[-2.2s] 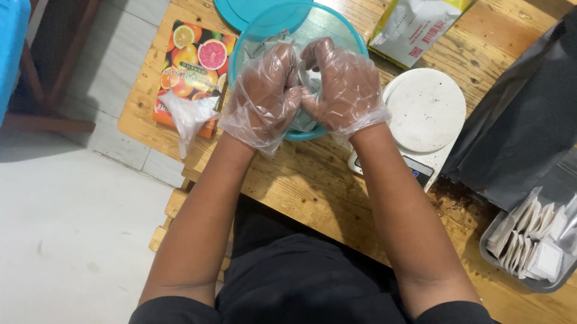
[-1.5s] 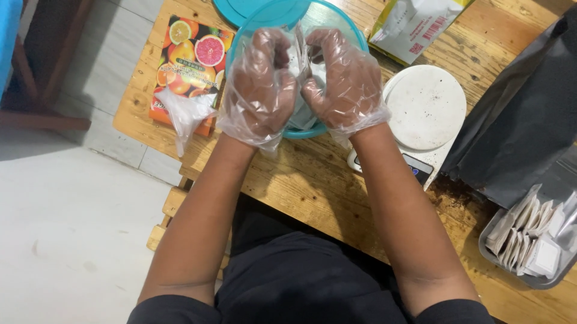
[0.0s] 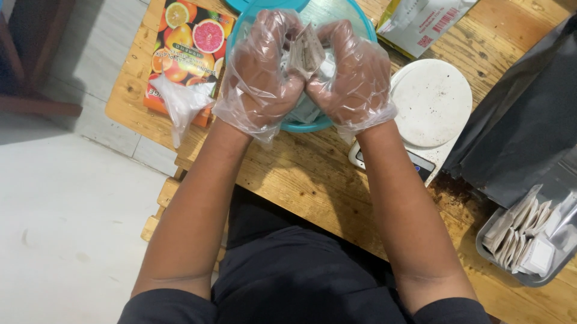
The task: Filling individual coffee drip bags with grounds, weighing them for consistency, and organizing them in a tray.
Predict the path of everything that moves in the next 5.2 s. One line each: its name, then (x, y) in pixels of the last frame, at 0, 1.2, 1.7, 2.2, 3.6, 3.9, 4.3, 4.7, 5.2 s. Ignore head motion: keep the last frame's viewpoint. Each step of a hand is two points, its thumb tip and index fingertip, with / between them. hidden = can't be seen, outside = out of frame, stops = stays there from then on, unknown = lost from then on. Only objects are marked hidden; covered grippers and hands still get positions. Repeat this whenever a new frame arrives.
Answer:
white paper coffee drip bag: (307, 51) (312, 64) (312, 55) stops
left hand: (288, 70)/(297, 32) (277, 72)/(295, 48) (295, 55)/(298, 39) (294, 53)/(299, 39) (292, 55)/(301, 32) (292, 52)/(300, 34) (292, 55)/(299, 35) (292, 55)/(296, 32) (276, 54)/(280, 27)

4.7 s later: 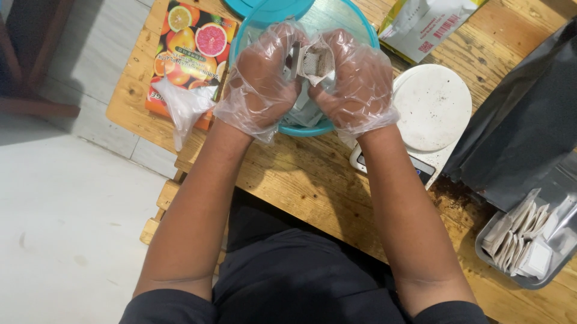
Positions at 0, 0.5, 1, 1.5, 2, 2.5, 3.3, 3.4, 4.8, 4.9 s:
white paper coffee drip bag: (316, 62) (316, 63) (316, 63) (395, 72) (516, 125) (497, 151) (452, 188) (453, 193) (430, 203) (430, 202)
left hand: (295, 60)/(300, 37) (279, 58)/(283, 32) (306, 63)/(311, 43) (394, 81)/(387, 55) (506, 135)/(513, 115) (490, 159)/(491, 134) (442, 195)/(451, 177) (444, 197)/(453, 183) (423, 217)/(427, 199) (421, 217)/(426, 199)
right hand: (310, 79)/(328, 39) (307, 79)/(326, 39) (322, 73)/(325, 39) (390, 81)/(399, 54) (496, 128)/(519, 106) (480, 155)/(504, 136) (443, 207)/(475, 176) (473, 211)/(507, 191) (437, 190)/(445, 196) (437, 190)/(443, 195)

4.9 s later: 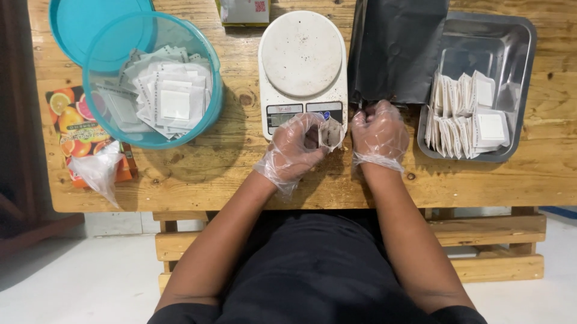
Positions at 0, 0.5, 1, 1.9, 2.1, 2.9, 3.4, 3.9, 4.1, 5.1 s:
white paper coffee drip bag: (330, 134) (345, 150) (352, 156) (361, 126) (360, 124) (354, 120) (355, 127) (347, 125) (339, 118) (293, 70)
long metal spoon: (361, 104) (362, 108) (369, 108) hidden hidden (377, 104) (388, 121) (393, 143) (396, 142) (347, 87)
left hand: (329, 151)/(327, 133) (344, 160)/(346, 143) (348, 165)/(350, 145) (362, 134)/(358, 115) (360, 131)/(355, 112) (355, 123)/(347, 103) (349, 134)/(347, 115) (341, 122)/(336, 112) (335, 121)/(331, 105) (293, 84)/(278, 65)
right hand: (360, 118)/(369, 120) (361, 118)/(369, 119) (371, 117)/(377, 115) (389, 110)/(390, 114) (384, 109)/(384, 113) (377, 110)/(372, 110) (400, 138)/(394, 139) (416, 160)/(406, 164) (425, 158)/(415, 163) (386, 88)/(374, 104)

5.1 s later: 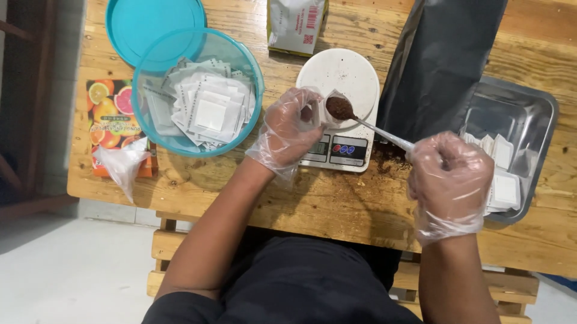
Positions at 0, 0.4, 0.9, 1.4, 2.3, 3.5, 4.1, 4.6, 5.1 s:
white paper coffee drip bag: (335, 108) (338, 101) (324, 99) (363, 131) (380, 166) (388, 144) (385, 145) (378, 160) (380, 162)
long metal spoon: (388, 136) (351, 100) (403, 119) (456, 139) (427, 170) hidden hidden (417, 165) (419, 182)
left hand: (332, 120)/(322, 100) (339, 110)/(331, 91) (330, 111)/(330, 91) (350, 143)/(350, 120) (361, 177)/(373, 158) (378, 151)/(381, 132) (376, 155)/(377, 134) (364, 167)/(371, 148) (370, 169)/(371, 153)
right hand: (425, 145)/(412, 158) (361, 86)/(347, 87) (342, 57)/(335, 64) (484, 133)/(469, 122) (426, 180)/(425, 173) (407, 152)/(396, 150) (409, 152)/(400, 154) (426, 181)/(415, 182) (430, 199)/(422, 202)

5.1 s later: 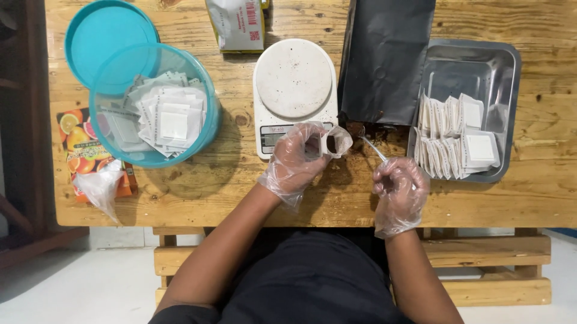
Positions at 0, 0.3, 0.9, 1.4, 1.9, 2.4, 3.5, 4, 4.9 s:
white paper coffee drip bag: (335, 141) (325, 139) (320, 118) (313, 116) (314, 118) (325, 122) (310, 125) (297, 108) (288, 77)
long metal spoon: (380, 155) (376, 155) (351, 142) (325, 135) (400, 145) (371, 136) hidden hidden hidden
left hand: (327, 150)/(325, 134) (317, 147)/(315, 130) (313, 130)/(307, 112) (305, 126)/(302, 106) (310, 127)/(303, 111) (313, 133)/(313, 113) (303, 129)/(317, 113) (279, 107)/(279, 112) (269, 70)/(263, 66)
right hand: (394, 169)/(386, 174) (397, 173)/(388, 181) (365, 164)/(356, 172) (327, 155)/(328, 158) (409, 170)/(432, 152) (367, 151)/(361, 144) (321, 136)/(325, 112) (312, 110)/(315, 103) (318, 68)/(320, 61)

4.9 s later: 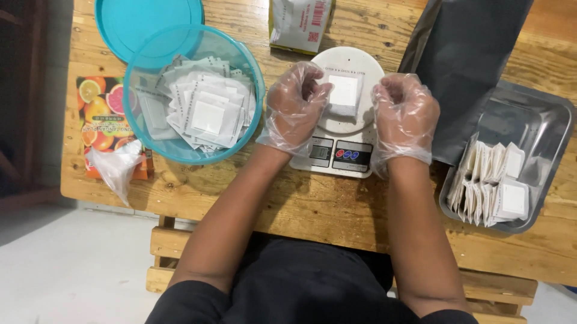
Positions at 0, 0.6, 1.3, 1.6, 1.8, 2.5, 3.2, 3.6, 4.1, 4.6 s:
white paper coffee drip bag: (343, 92) (343, 92) (345, 90) (343, 94) (343, 93) (355, 117) (365, 132) (369, 145) (389, 170) (381, 175)
left hand: (329, 84)/(323, 78) (322, 109)/(316, 103) (326, 95)/(328, 80) (326, 101)/(331, 89) (328, 103)/(335, 92) (347, 132)/(348, 101) (360, 138)/(357, 119) (357, 155)/(364, 129) (376, 178)/(386, 156) (367, 178)/(376, 159)
right hand: (377, 90)/(382, 83) (377, 113)/(382, 109) (331, 101)/(358, 94) (334, 112)/(358, 90) (344, 109)/(361, 98) (350, 129)/(358, 96) (352, 147)/(371, 109) (371, 163)/(395, 124) (404, 168)/(406, 169) (386, 170)/(390, 172)

